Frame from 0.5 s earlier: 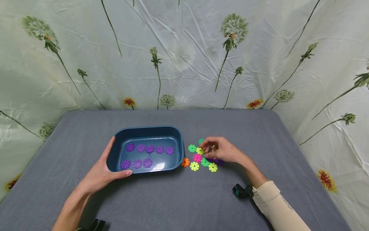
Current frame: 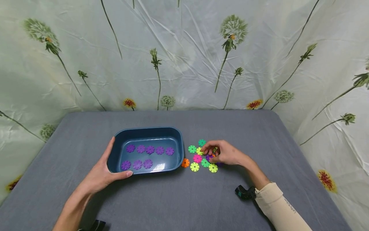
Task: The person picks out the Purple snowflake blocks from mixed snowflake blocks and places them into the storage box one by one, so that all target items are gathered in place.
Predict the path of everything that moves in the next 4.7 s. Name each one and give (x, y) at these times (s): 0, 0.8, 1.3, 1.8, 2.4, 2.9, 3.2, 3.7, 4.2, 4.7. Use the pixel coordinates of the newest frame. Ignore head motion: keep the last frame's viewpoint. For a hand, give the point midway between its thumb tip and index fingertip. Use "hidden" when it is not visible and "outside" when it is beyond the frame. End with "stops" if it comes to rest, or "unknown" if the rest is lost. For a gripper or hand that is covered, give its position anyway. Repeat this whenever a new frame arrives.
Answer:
purple snowflake block: (210, 157) (210, 156) (208, 153) (202, 150) (195, 146) (189, 141) (184, 140) (177, 139) (169, 142) (164, 147)
right hand: (204, 158) (204, 158) (204, 154) (198, 152) (192, 145) (187, 141) (183, 139) (175, 138) (168, 141) (162, 146)

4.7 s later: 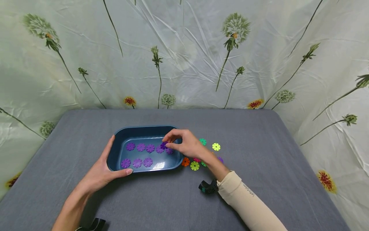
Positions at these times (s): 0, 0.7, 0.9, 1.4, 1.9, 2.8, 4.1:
purple snowflake block: (164, 146) (158, 154) (159, 156) (159, 158) stops
right hand: (162, 145) (157, 152) (156, 154) (156, 154) (157, 153) (168, 145) (193, 143)

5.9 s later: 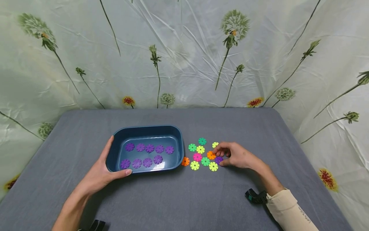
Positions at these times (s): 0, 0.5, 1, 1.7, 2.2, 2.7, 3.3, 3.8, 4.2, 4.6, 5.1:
purple snowflake block: (219, 160) (219, 160) (215, 154) (201, 145) (194, 143) (186, 142) (176, 145) (171, 149) (168, 152) (168, 157) (169, 159)
right hand: (215, 161) (215, 159) (213, 153) (200, 145) (194, 143) (185, 141) (175, 145) (169, 149) (167, 152) (165, 155) (166, 157)

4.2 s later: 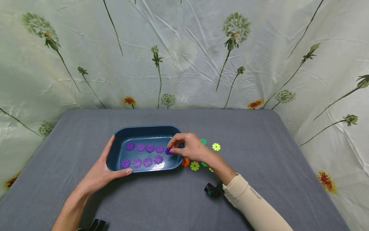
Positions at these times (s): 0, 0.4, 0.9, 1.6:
purple snowflake block: (169, 151) (168, 156) (169, 159) (169, 161)

